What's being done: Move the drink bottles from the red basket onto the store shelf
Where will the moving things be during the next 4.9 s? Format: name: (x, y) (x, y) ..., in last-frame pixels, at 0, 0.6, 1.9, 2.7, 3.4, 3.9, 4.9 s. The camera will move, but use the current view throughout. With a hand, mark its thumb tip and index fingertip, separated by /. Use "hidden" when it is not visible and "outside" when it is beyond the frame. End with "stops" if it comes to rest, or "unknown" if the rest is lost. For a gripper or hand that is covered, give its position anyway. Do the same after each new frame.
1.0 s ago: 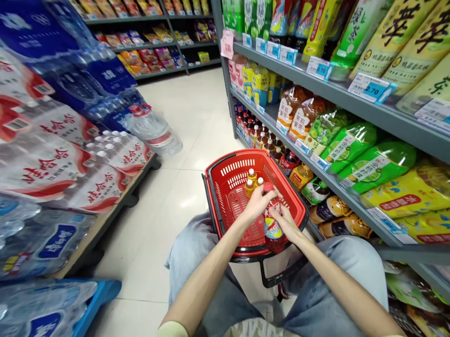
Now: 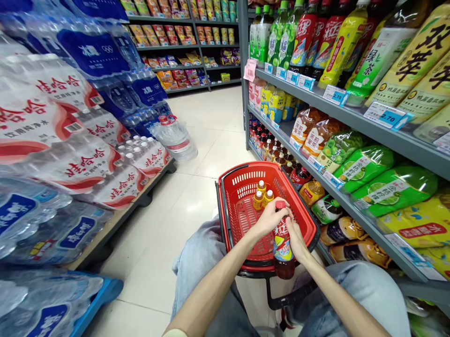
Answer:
right hand: (284, 218)/(276, 217) (281, 218)/(276, 225) (281, 217)/(277, 216) (281, 218)/(280, 208) (283, 217)/(280, 207) (275, 224)/(280, 208) (279, 219)/(282, 205)

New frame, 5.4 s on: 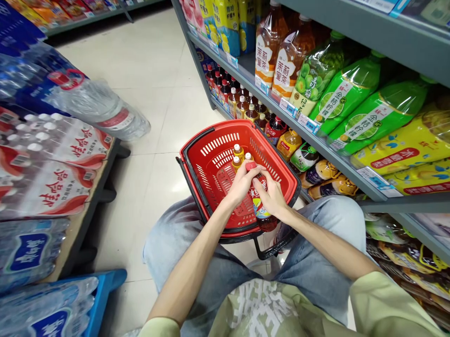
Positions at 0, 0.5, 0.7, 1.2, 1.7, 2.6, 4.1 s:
red-label iced tea bottle: (260, 198) (262, 197) (251, 185) (258, 191) (270, 196) (252, 187) (238, 177)
left hand: (259, 167)/(259, 169) (262, 167)/(259, 168) (252, 159)/(248, 161) (246, 147)/(263, 156) (247, 146)/(274, 157) (237, 146)/(250, 155) (206, 142)/(228, 155)
right hand: (254, 180)/(252, 167) (249, 187)/(255, 169) (242, 200)/(252, 171) (249, 201)/(252, 187) (253, 172)/(233, 197) (254, 170)/(245, 170) (242, 202)/(249, 186)

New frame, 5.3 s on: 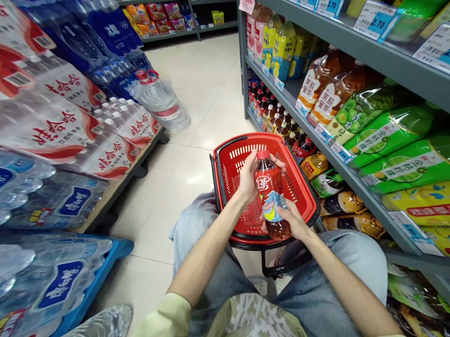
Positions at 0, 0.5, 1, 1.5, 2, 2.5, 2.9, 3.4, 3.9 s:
red-label iced tea bottle: (271, 195) (272, 198) (263, 202) (239, 206) (280, 101) outside outside outside outside
left hand: (257, 150)/(272, 157) (261, 151)/(270, 156) (279, 163)/(277, 162) (259, 171)/(261, 158) (228, 150)/(230, 148) (235, 137)/(237, 137) (233, 132)/(235, 134) (237, 137)/(239, 140) (236, 136)/(238, 139)
right hand: (275, 207)/(266, 208) (281, 197)/(262, 207) (261, 201)/(264, 191) (250, 221)/(251, 199) (271, 138)/(284, 119) outside outside outside outside

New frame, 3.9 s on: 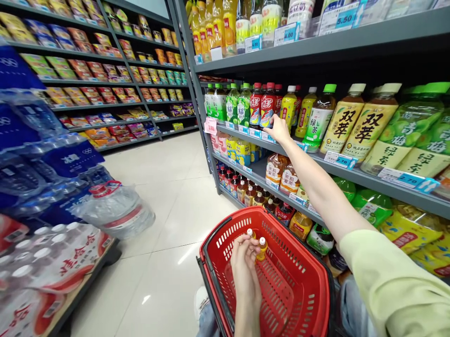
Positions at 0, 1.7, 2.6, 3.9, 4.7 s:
red-label iced tea bottle: (268, 107) (280, 109) stops
yellow-label bottle with white cap: (261, 249) (276, 267) (290, 260) (289, 256) (300, 250)
left hand: (248, 240)/(248, 239) (302, 306)/(285, 285) (319, 314)/(297, 290) (321, 274)/(307, 262) (343, 297)/(321, 266)
right hand: (264, 130)/(269, 123) (300, 270)/(302, 269) (323, 245)/(314, 241) (311, 245)/(299, 242) (321, 230)/(309, 238)

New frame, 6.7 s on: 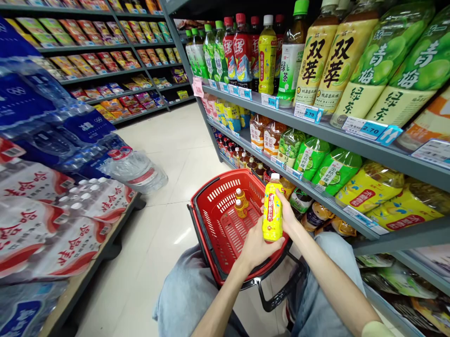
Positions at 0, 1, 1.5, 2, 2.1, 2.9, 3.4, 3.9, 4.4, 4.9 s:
left hand: (282, 239)/(273, 220) (283, 239)/(272, 222) (282, 240)/(273, 222) (282, 240)/(272, 222) (282, 240)/(272, 222) (283, 243)/(272, 221) (234, 221)/(229, 219) (234, 224)/(229, 220) (235, 223)/(231, 218) (236, 222)/(231, 216)
right hand: (276, 188)/(265, 200) (275, 190)/(266, 200) (274, 190)/(266, 199) (274, 190)/(265, 200) (274, 190)/(265, 200) (277, 190)/(268, 198) (282, 188)/(272, 194) stops

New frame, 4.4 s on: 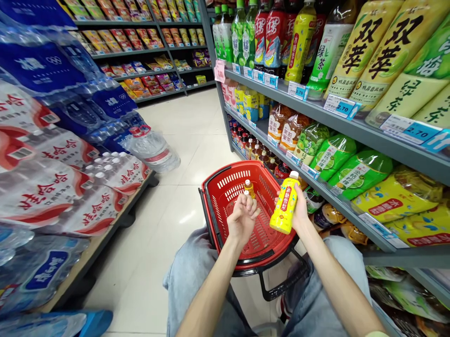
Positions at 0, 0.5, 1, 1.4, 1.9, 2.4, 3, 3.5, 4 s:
left hand: (248, 211)/(243, 206) (250, 210)/(244, 204) (251, 211)/(244, 203) (250, 208)/(244, 205) (248, 205)/(244, 206) (247, 204)/(244, 206) (250, 213)/(248, 203) (251, 214)/(249, 204) (256, 215)/(250, 204)

